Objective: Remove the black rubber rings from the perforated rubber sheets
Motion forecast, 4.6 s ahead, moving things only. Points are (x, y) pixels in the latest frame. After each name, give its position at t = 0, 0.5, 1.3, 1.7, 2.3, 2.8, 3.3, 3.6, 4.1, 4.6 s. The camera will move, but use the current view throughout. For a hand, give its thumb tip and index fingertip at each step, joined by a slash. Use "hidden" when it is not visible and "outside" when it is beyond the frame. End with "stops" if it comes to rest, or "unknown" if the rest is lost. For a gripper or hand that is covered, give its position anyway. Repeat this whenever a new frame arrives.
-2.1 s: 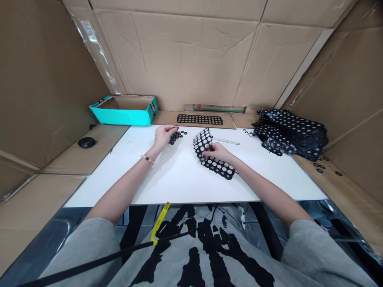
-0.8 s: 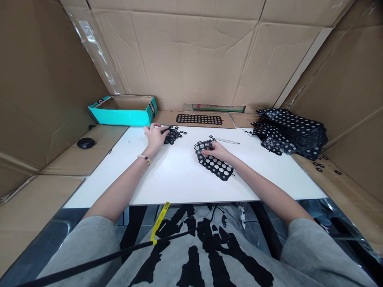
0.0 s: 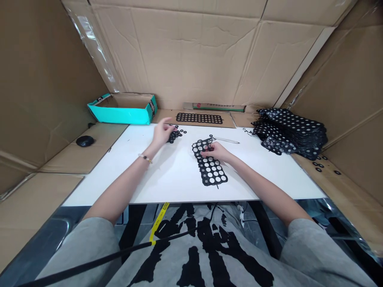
black perforated rubber sheet: (209, 163) (209, 164) (205, 162) (206, 163) (203, 155) (204, 156) (206, 154) (204, 151) (205, 152) (206, 148)
left hand: (175, 128)/(176, 125) (174, 128)/(174, 126) (184, 136)/(184, 136) (175, 131)/(174, 130) (199, 149)/(196, 146) (166, 124)/(166, 125) (197, 153)/(196, 147) (189, 135)/(189, 140) (161, 125)/(163, 122) (200, 150)/(198, 146)
right hand: (200, 154)/(204, 153) (201, 151)/(203, 150) (200, 155)/(206, 151) (200, 152)/(203, 151) (198, 153)/(200, 149) (198, 153)/(203, 153) (200, 149)/(203, 153) (199, 152)/(206, 150) (200, 153)/(207, 151) (202, 146)/(202, 145)

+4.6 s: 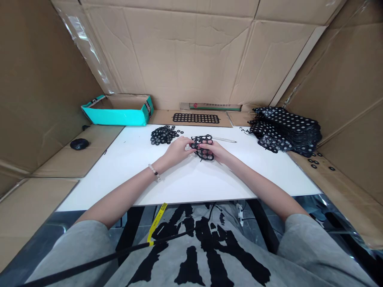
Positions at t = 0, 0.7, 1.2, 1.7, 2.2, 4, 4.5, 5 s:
black perforated rubber sheet: (203, 148) (199, 149) (201, 147) (202, 145) (199, 146) (235, 154) (195, 84) (194, 117)
left hand: (197, 150)/(195, 146) (161, 125)/(163, 127) (195, 153)/(196, 147) (197, 151)/(196, 150) (161, 128)/(162, 127) (155, 131)/(154, 126) (176, 158)/(182, 153) (173, 159)/(178, 159)
right hand: (199, 146)/(199, 145) (196, 154)/(200, 154) (197, 148)/(200, 149) (197, 153)/(199, 150) (197, 152)/(202, 151) (254, 122)/(259, 129) (198, 61)/(200, 70) (204, 114)/(204, 112)

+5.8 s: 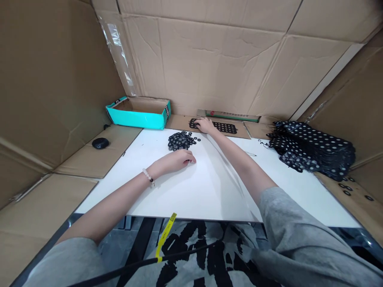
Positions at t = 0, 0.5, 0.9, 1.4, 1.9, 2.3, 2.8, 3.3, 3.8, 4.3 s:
pile of black rubber rings: (181, 141) (181, 141) (181, 141) (181, 141) (182, 142) (181, 137) (159, 93) (159, 96) stops
left hand: (189, 161)/(196, 164) (187, 156)/(193, 155) (174, 137)/(176, 133) (166, 132)/(167, 129) (177, 134)/(174, 132) (177, 133)/(179, 132) (154, 96)/(156, 96) (144, 90)/(147, 94) (169, 107)/(171, 109) (179, 139)/(176, 135)
right hand: (197, 126)/(195, 123) (194, 127)/(194, 127) (210, 130)/(208, 129) (221, 145)/(219, 144) (183, 132)/(184, 132) (184, 132)/(180, 132) (161, 93)/(157, 95) (159, 95)/(155, 100) (178, 146)/(174, 143) (172, 161)/(174, 139)

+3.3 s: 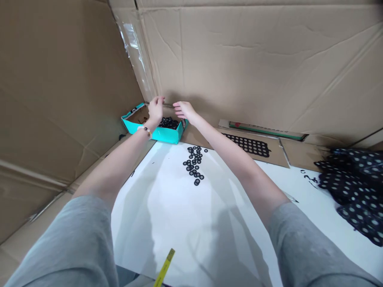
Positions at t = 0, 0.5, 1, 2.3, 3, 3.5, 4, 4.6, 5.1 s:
small handful of black rubber rings: (194, 163) (193, 169) (194, 175) (162, 112) hidden hidden hidden hidden hidden
few black rubber rings: hidden hidden hidden (197, 173) (189, 171) (194, 171) (205, 172) stops
left hand: (161, 97)/(164, 100) (186, 122)/(189, 122) (194, 164)/(192, 153) (151, 124)/(152, 118) (170, 148)/(174, 143) (162, 150)/(166, 147) (166, 155)/(171, 152) (170, 157)/(176, 155) (171, 158)/(176, 156)
right hand: (176, 102)/(172, 106) (192, 168)/(189, 162) (185, 187)/(190, 157) (156, 82)/(157, 94) (182, 176)/(181, 163) (186, 176)/(190, 176) unknown

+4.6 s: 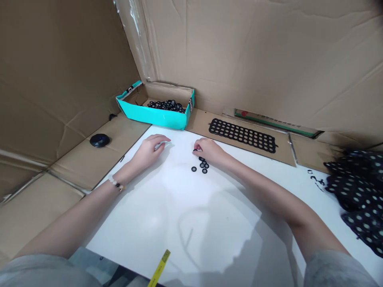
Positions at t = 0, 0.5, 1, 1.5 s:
left hand: (164, 145)/(171, 143) (165, 146)/(171, 144) (168, 146)/(172, 145) (174, 152)/(179, 149)
right hand: (196, 152)/(196, 150) (200, 163)/(202, 160) (204, 172)/(205, 167) (206, 171)/(206, 169)

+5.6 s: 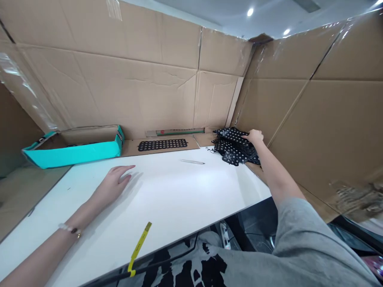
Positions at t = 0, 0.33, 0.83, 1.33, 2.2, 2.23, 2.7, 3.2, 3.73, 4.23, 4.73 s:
stack of black perforated rubber sheets: (238, 138) (236, 138) (227, 140) (208, 153) (161, 186) (161, 187) (159, 187) (161, 187) (158, 190) (150, 193) (56, 201)
black rubber sheet with rings: hidden hidden hidden hidden hidden hidden (236, 140) (232, 136) (152, 186) (151, 189) (55, 197)
left hand: (130, 176)/(134, 168) (130, 177)/(134, 169) (131, 178)/(135, 172) (132, 174)/(140, 172) (134, 182)/(136, 177) (135, 182)/(136, 178) (137, 182)/(137, 179) (135, 180)/(135, 171) (126, 172)/(137, 182) (126, 184)/(129, 179) (8, 179)/(5, 182)
right hand: (243, 137)/(249, 136) (242, 137)/(242, 136) (232, 143)/(233, 139) unknown

